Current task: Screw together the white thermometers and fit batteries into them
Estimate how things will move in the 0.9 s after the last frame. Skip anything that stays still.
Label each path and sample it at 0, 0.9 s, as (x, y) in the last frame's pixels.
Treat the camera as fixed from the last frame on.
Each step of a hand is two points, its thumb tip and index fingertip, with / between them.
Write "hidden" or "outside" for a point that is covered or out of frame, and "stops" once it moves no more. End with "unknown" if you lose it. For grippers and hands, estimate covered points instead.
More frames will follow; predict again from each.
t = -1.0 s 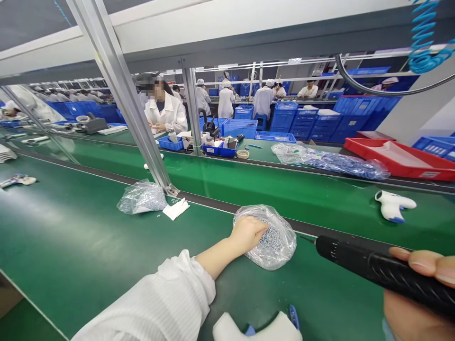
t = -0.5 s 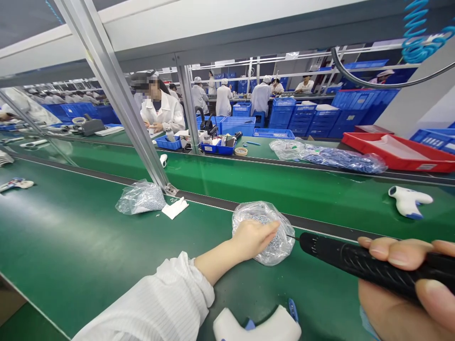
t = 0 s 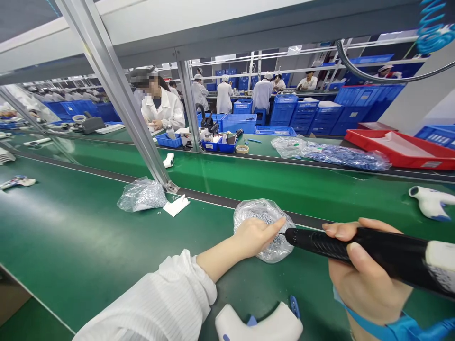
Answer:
right hand: (349, 243)/(367, 224) (339, 239)/(357, 221)

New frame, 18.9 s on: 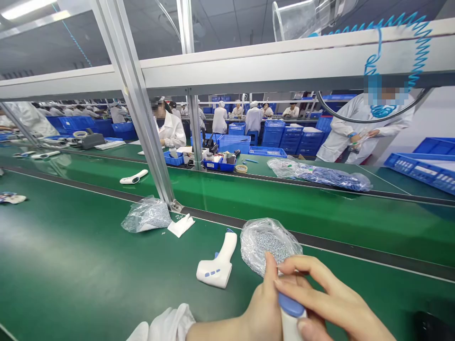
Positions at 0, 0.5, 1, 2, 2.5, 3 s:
white and blue thermometer: (292, 322) (290, 297) (273, 284) (278, 271) (289, 288) (272, 279)
left hand: (260, 245)/(297, 298) (265, 236)/(284, 265) (244, 219)/(263, 239) (263, 230)/(274, 234) (278, 241)/(287, 243) (258, 221)/(283, 236)

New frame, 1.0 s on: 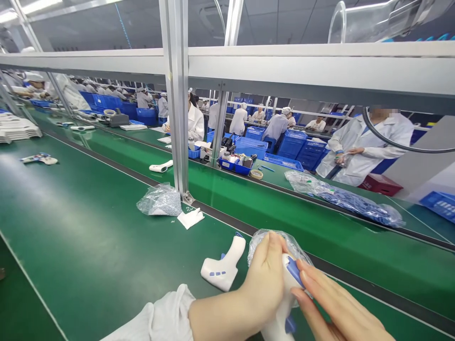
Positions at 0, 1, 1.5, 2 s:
white and blue thermometer: (284, 303) (290, 290) (302, 312) (282, 297)
left hand: (271, 228)/(285, 254) (292, 245)/(299, 252) (313, 263)/(315, 265) (287, 234)/(310, 256)

